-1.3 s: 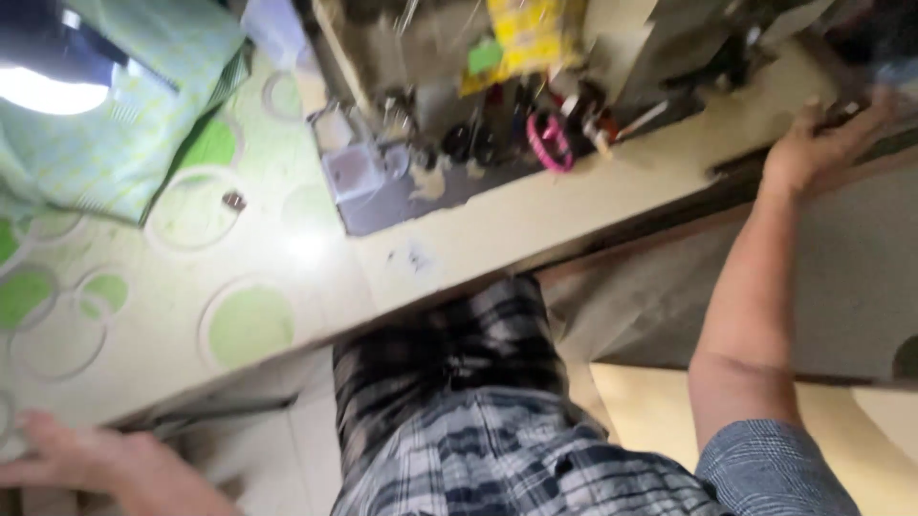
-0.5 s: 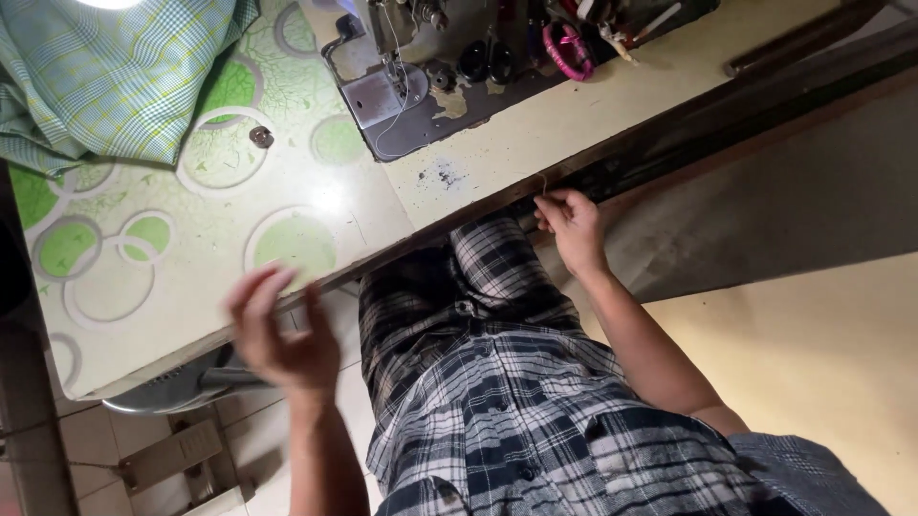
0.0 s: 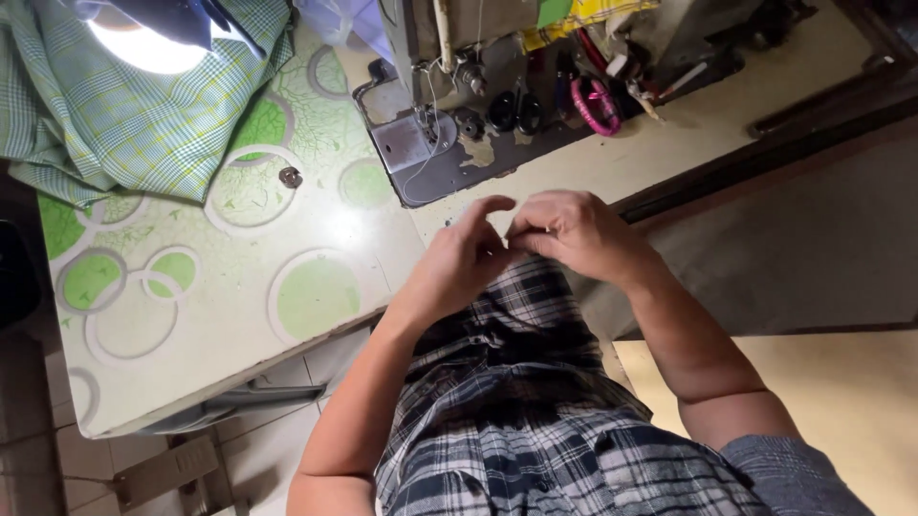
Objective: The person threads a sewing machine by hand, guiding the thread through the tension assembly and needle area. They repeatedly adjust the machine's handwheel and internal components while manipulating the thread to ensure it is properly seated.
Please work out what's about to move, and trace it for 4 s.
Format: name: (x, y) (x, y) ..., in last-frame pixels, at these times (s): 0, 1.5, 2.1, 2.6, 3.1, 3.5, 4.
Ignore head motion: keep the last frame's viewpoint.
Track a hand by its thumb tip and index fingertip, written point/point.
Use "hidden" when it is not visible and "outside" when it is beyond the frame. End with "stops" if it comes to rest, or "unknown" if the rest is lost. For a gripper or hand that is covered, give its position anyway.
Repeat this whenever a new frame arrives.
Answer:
small metal bobbin: hidden (526, 191) (523, 200) (531, 197) (543, 209) (555, 209) (568, 208)
white sewing thread: (415, 175) (415, 175) (415, 175) (415, 175) (415, 175) (434, 172) (453, 150)
left hand: (515, 257)/(510, 205) (509, 199)/(513, 194) (515, 206)/(516, 205) (521, 205)/(522, 198) (530, 208)/(533, 203) (564, 200)/(559, 201) (565, 173)/(567, 174)
right hand: (508, 243)/(511, 241) (530, 193)/(536, 178) (525, 203)/(527, 188) (535, 195)/(539, 194) (550, 203)/(553, 205) (567, 204)/(566, 203) (571, 199)/(574, 200)

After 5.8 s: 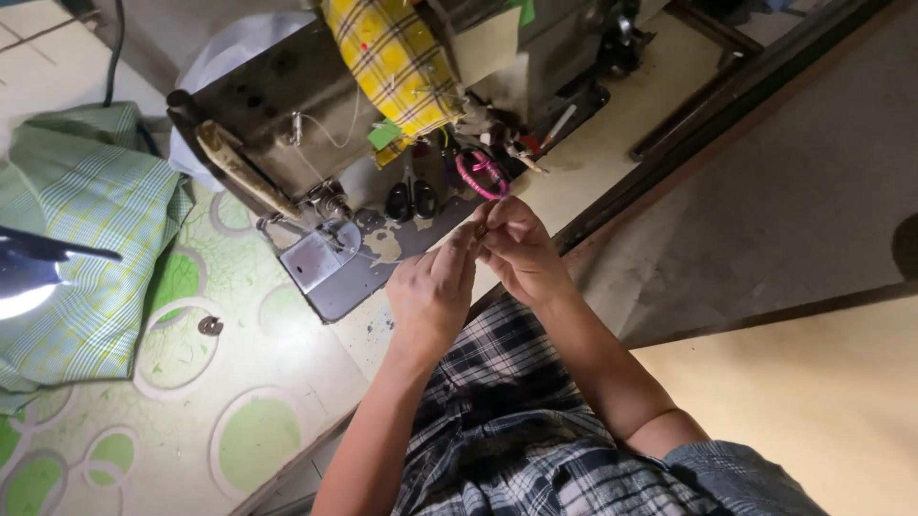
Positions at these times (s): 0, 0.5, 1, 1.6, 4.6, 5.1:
small metal bobbin: (483, 228) (539, 196) (606, 230) (587, 412) hidden hidden
white sewing thread: hidden (496, 239) (545, 252) (407, 410) (502, 308) (503, 305)
left hand: (468, 245)/(468, 227) (474, 266)/(478, 252) (431, 244)/(426, 247) (489, 446)/(489, 451) unknown
right hand: (482, 235)/(490, 224) (552, 195)/(534, 179) (633, 222)/(604, 217) (614, 393)/(594, 406) (661, 2)/outside outside

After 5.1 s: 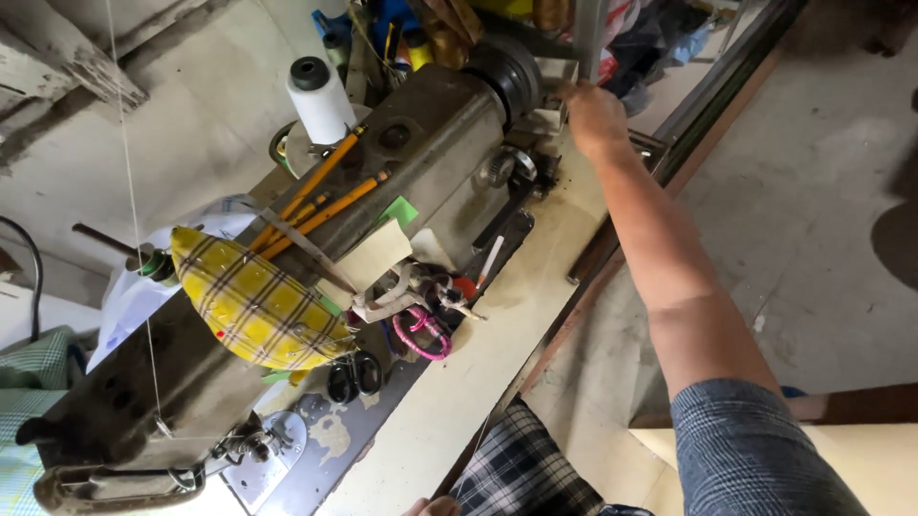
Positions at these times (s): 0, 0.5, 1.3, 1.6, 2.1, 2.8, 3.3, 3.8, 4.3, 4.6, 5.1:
small metal bobbin: hidden (546, 131) (543, 153) (541, 153) (543, 153) (530, 162) (530, 162) (530, 162) (530, 162) (530, 162) hidden
white sewing thread: (475, 444) (479, 437) (487, 435) (488, 429) (490, 430) hidden hidden hidden hidden hidden hidden
right hand: (577, 103)/(557, 92) (542, 134)/(539, 125) (530, 168)/(539, 126) (542, 164)/(539, 127) (544, 160)/(539, 129) (552, 162)/(549, 157) (559, 140)/(562, 142) (654, 246)/(658, 235) (591, 277)/(601, 254) (594, 271)/(591, 256) (604, 262)/(610, 245)

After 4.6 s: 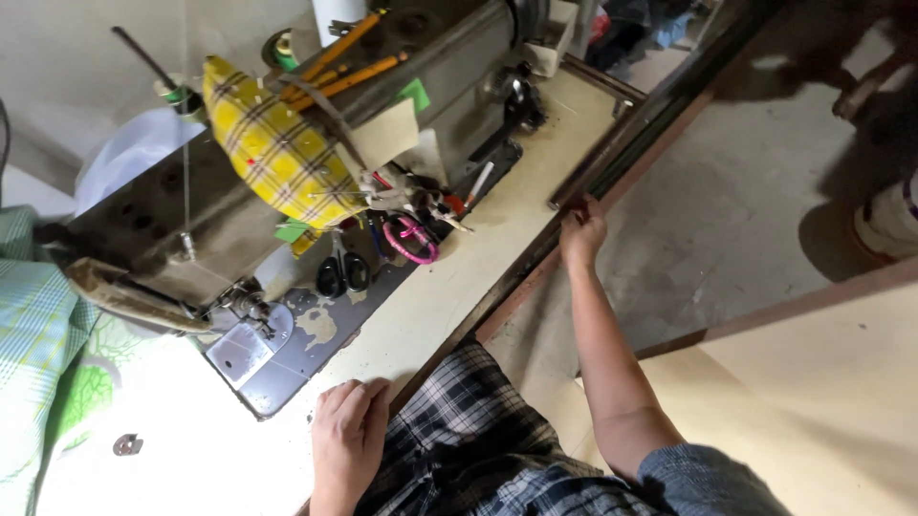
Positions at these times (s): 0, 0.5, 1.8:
left hand: (385, 392)/(388, 387) (393, 389)/(387, 389) (170, 433)/(164, 425)
right hand: (572, 211)/(571, 196) (581, 205)/(588, 189) (516, 225)/(507, 220)

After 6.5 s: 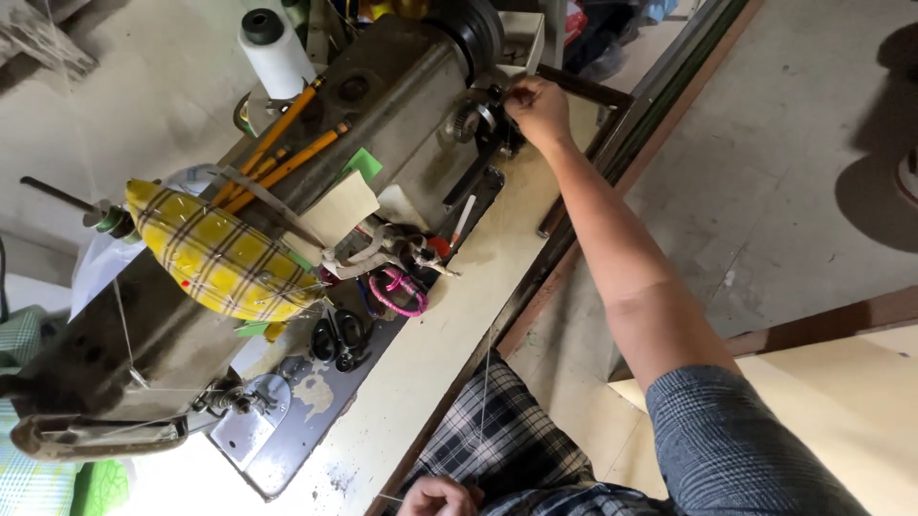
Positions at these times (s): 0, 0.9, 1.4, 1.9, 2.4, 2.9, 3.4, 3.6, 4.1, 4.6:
white sewing thread: (485, 401) (367, 426) (274, 446) (272, 449) (270, 451) hidden hidden hidden hidden hidden
left hand: (463, 502)/(462, 502) (390, 478)/(404, 471) (373, 477)/(372, 474) (372, 499)/(370, 509) (379, 493)/(375, 497) (378, 510)/(378, 515) (405, 497)/(397, 496) (414, 500)/(400, 496) (411, 501)/(403, 504) (405, 507)/(399, 512)
right hand: (513, 102)/(502, 98) (508, 98)/(504, 84) (530, 83)/(520, 74) (514, 99)/(509, 90) (529, 76)/(524, 68) (512, 97)/(506, 86) (513, 98)/(506, 90) (514, 95)/(508, 90) (523, 98)/(511, 92) (528, 98)/(523, 92)

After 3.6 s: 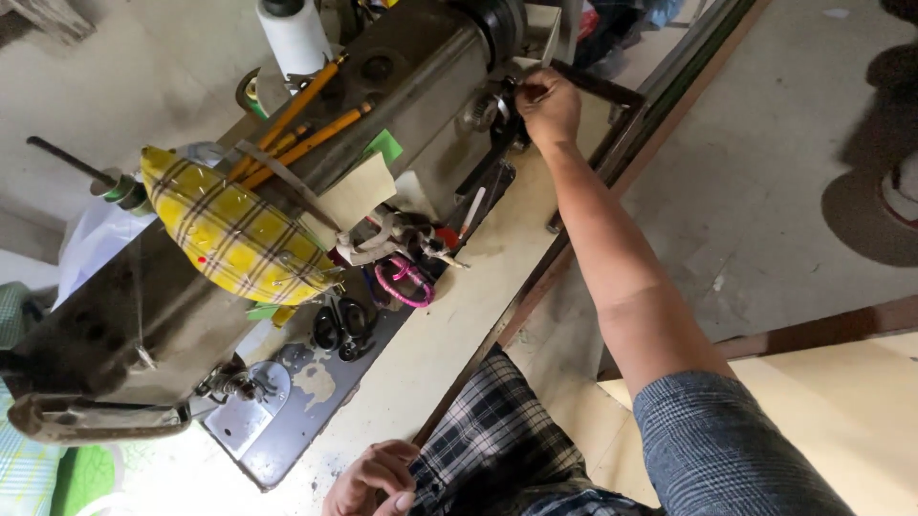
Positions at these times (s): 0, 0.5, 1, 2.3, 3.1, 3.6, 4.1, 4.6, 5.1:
left hand: (414, 496)/(399, 493) (415, 498)/(406, 501) (409, 504)/(402, 508) outside (411, 510)/(403, 511) (409, 502)/(400, 506) (406, 499)/(402, 500) (408, 503)/(404, 498) (407, 503)/(408, 496)

